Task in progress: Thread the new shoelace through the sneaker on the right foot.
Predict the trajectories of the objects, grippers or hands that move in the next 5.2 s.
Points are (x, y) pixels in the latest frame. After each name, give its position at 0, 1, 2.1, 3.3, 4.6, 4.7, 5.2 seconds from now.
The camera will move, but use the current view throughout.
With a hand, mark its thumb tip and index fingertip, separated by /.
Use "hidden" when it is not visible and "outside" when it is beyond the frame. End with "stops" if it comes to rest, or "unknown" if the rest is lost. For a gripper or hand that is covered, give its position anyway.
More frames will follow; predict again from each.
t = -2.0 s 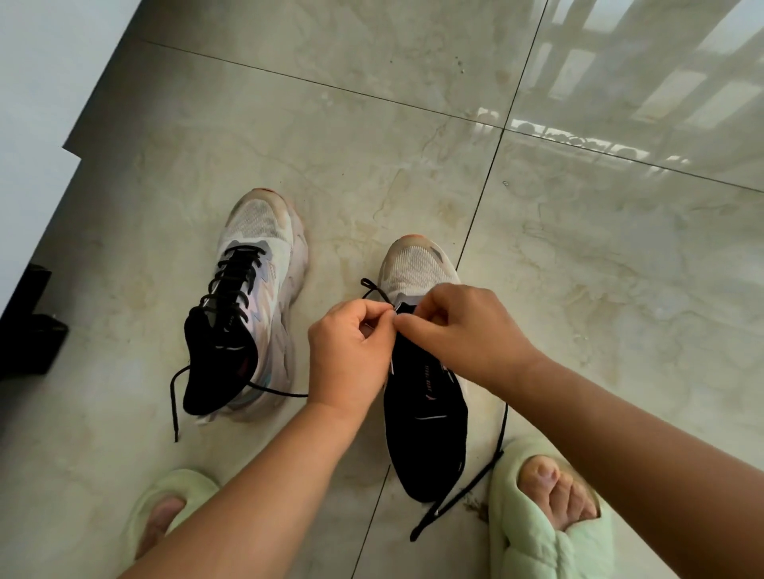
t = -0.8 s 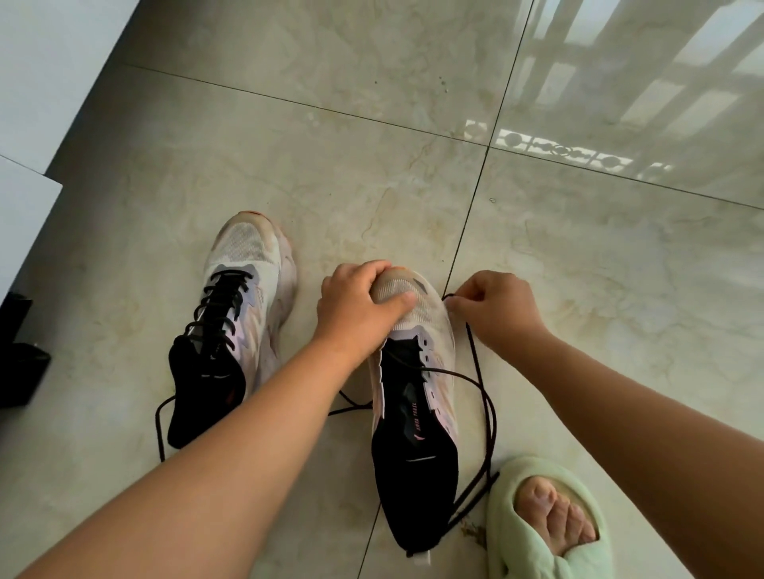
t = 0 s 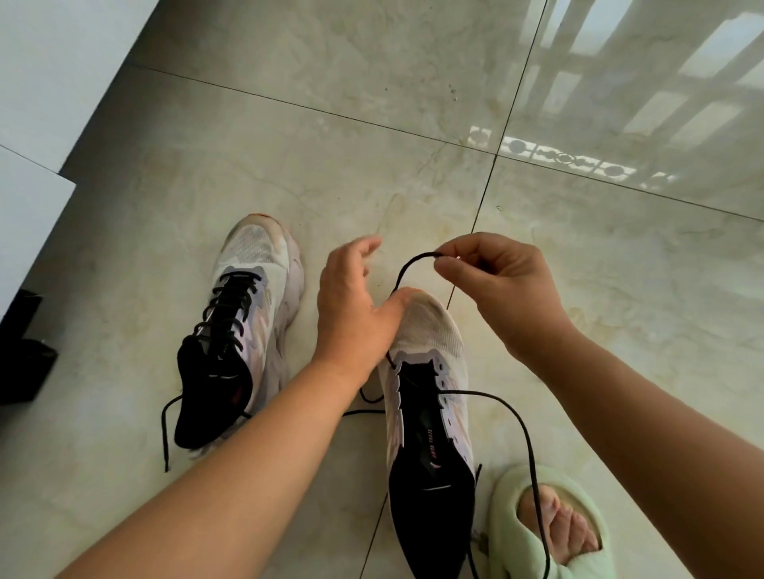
white sneaker with black tongue, partly laced: (426, 430) (404, 420) (418, 414) (416, 417) (418, 422) (418, 423) (424, 421)
black shoelace: (412, 260) (356, 307) (353, 292) (434, 306) (404, 299) (403, 301) (402, 305)
left hand: (413, 287)/(383, 238) (334, 340)/(355, 325) (322, 293)/(328, 264) (392, 338)/(389, 300) (437, 352)/(430, 350) (440, 350)/(432, 349) (437, 357)/(434, 345)
right hand: (437, 260)/(436, 259) (419, 320)/(419, 297) (431, 315)/(435, 282) (500, 331)/(475, 333) (463, 345)/(465, 356) (470, 348)/(476, 357) (470, 343)/(467, 351)

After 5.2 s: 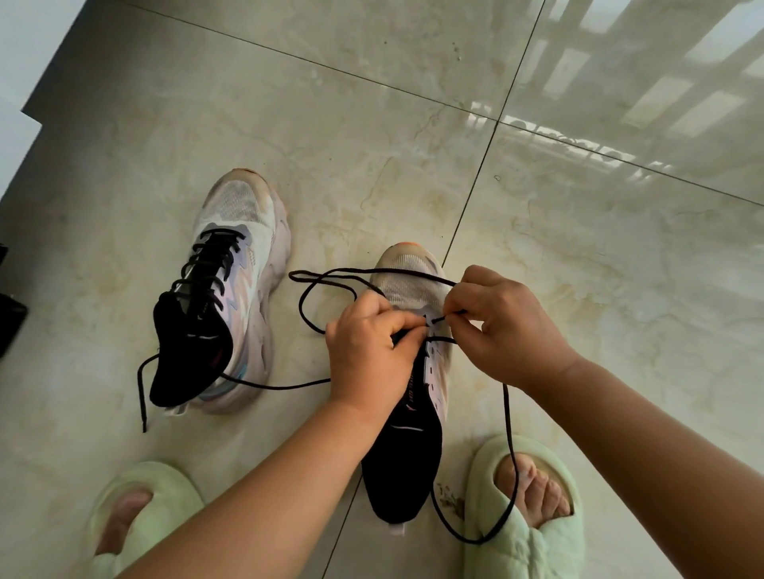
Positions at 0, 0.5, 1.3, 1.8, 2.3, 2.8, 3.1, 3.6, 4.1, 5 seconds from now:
white sneaker with black tongue, partly laced: (408, 389) (423, 390) (433, 391) (435, 390) (438, 390) (438, 392) (437, 389) (427, 388) (434, 387) (432, 381)
black shoelace: (392, 271) (395, 283) (395, 278) (395, 277) (396, 279) (398, 283) (404, 279) (404, 259) (425, 282) (407, 320)
left hand: (424, 325)/(422, 314) (428, 322)/(425, 319) (427, 327)/(416, 327) (428, 323)/(425, 315) (427, 322)/(426, 323) (432, 338)/(429, 334) (417, 329)/(411, 332) (388, 309)/(393, 314) (439, 326)/(427, 319) (376, 315)/(382, 322)
right hand: (458, 312)/(455, 321) (452, 310)/(450, 317) (451, 313)/(440, 318) (449, 311)/(439, 310) (448, 322)/(433, 320) (444, 330)/(426, 311) (445, 322)/(425, 304) (449, 318)/(427, 302) (418, 316)/(419, 321) (461, 336)/(464, 339)

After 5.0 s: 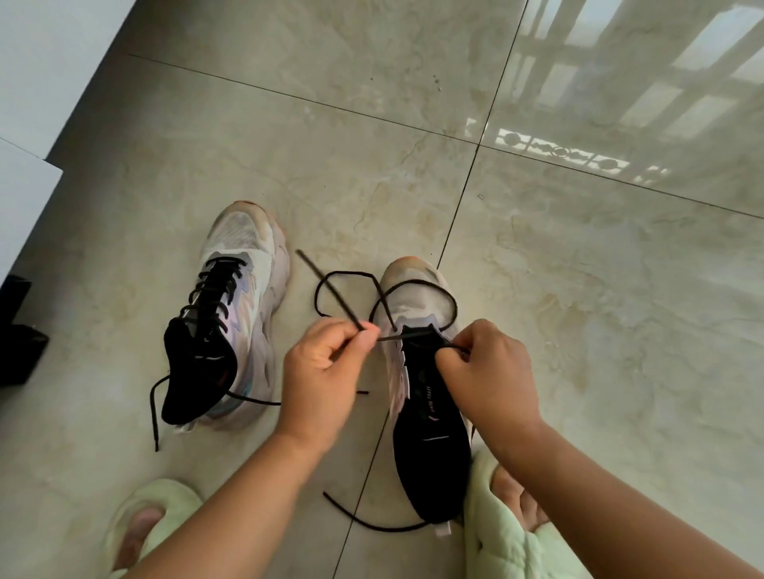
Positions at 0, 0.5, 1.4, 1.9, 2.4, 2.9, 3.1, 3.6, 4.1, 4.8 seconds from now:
black shoelace: (398, 334) (390, 338) (391, 354) (423, 303) (396, 274) (391, 341) (387, 345) (425, 335) (395, 343) (421, 310)
left hand: (369, 331)/(375, 337) (382, 346)/(367, 369) (328, 389)/(327, 392) (429, 321)/(423, 328) (427, 329)/(426, 321) (298, 359)/(300, 357) (311, 357)/(312, 363) (435, 339)/(430, 332) (354, 356)/(353, 361) (422, 332)/(397, 308)
right hand: (451, 348)/(453, 351) (414, 347)/(438, 345) (450, 339)/(458, 350) (438, 342)/(452, 350) (442, 342)/(450, 353) (444, 340)/(451, 354) (445, 341)/(451, 354) (442, 343)/(449, 357) (441, 339)/(449, 354) (433, 338)/(449, 345)

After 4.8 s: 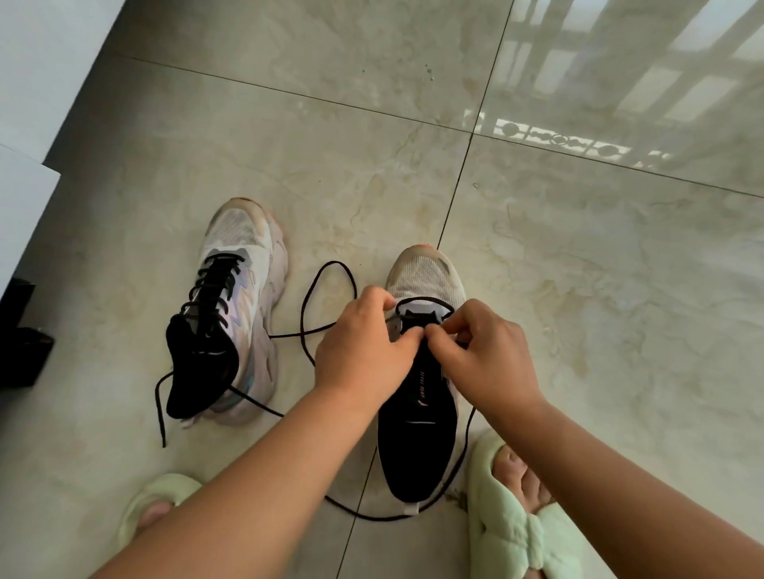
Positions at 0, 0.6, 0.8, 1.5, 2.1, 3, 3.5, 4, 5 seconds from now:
white sneaker with black tongue, partly laced: (421, 375) (426, 369) (424, 365) (436, 366) (436, 366) (436, 366) (444, 365) stops
black shoelace: (418, 300) (429, 313) (424, 311) (452, 305) (457, 299) (420, 289) (414, 272) (420, 282) (417, 268)
left hand: (420, 321)/(394, 298) (396, 313)/(393, 317) (388, 309)/(387, 315) (467, 304)/(479, 276) (462, 301)/(469, 277) (364, 266)/(367, 271) (428, 345)/(431, 335) (433, 330)/(440, 311) (443, 314)/(446, 310)
right hand: (431, 326)/(447, 333) (488, 334)/(503, 349) (498, 335)/(515, 353) (461, 304)/(459, 310) (462, 297)/(458, 307) (503, 321)/(474, 321) (468, 319)/(463, 318) (466, 316)/(459, 315) (462, 316)/(455, 321)

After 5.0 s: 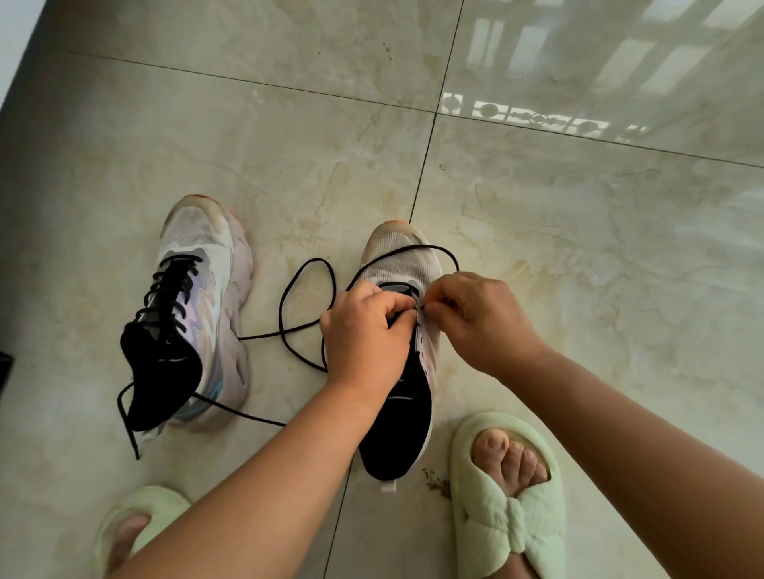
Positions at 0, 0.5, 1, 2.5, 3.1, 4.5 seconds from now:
white sneaker with black tongue, partly laced: (413, 356) (412, 351) (397, 348) (390, 348) (394, 344) (398, 341)
black shoelace: (382, 257) (390, 247) (383, 293) (368, 292) (366, 293) (381, 234)
left hand: (412, 302)/(416, 298) (405, 299)/(406, 297) (348, 285)/(352, 286) (361, 325)/(367, 321) (364, 301)/(366, 300) (334, 248)/(314, 258)
right hand: (431, 304)/(425, 309) (411, 323)/(426, 329) (430, 315)/(432, 301) (394, 322)/(389, 315) (407, 317)/(396, 313) (407, 315)/(421, 300)

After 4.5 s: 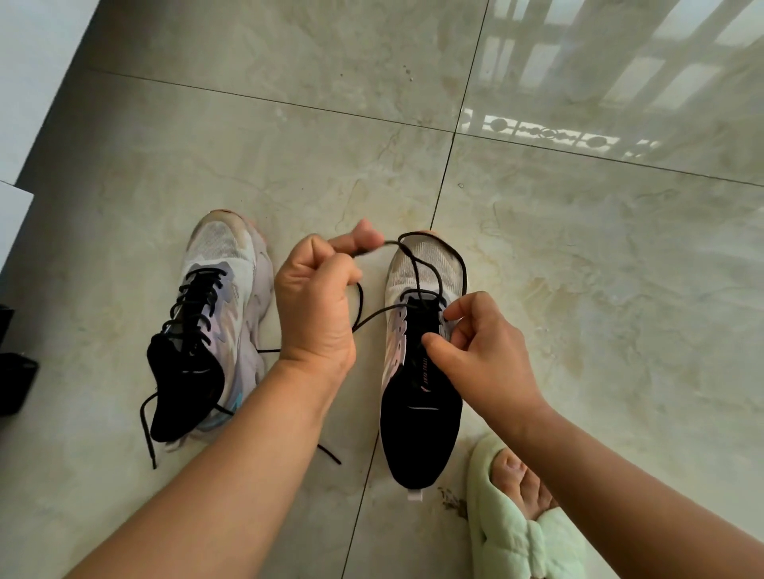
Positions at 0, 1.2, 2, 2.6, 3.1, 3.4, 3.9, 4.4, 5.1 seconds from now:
white sneaker with black tongue, partly laced: (419, 358) (412, 362) (410, 364) (411, 363) (409, 363) stops
black shoelace: (406, 253) (381, 317) (361, 345) (396, 318) (380, 325) (383, 316) (374, 327) (371, 334) (371, 304)
left hand: (359, 266)/(342, 277) (340, 328)/(344, 339) (321, 337)/(313, 350) (371, 338)/(353, 371) (344, 305)/(326, 339) (397, 329)/(381, 318) (354, 325)/(324, 347) (370, 341)/(360, 323) (363, 298)/(364, 293)
right hand: (426, 332)/(441, 317) (438, 329)/(425, 312) (446, 328)/(436, 307) (459, 292)/(464, 319) (441, 336)/(451, 307) (426, 329)/(435, 318) (441, 330)/(447, 344) (431, 338)/(433, 329) (395, 302)/(371, 260)

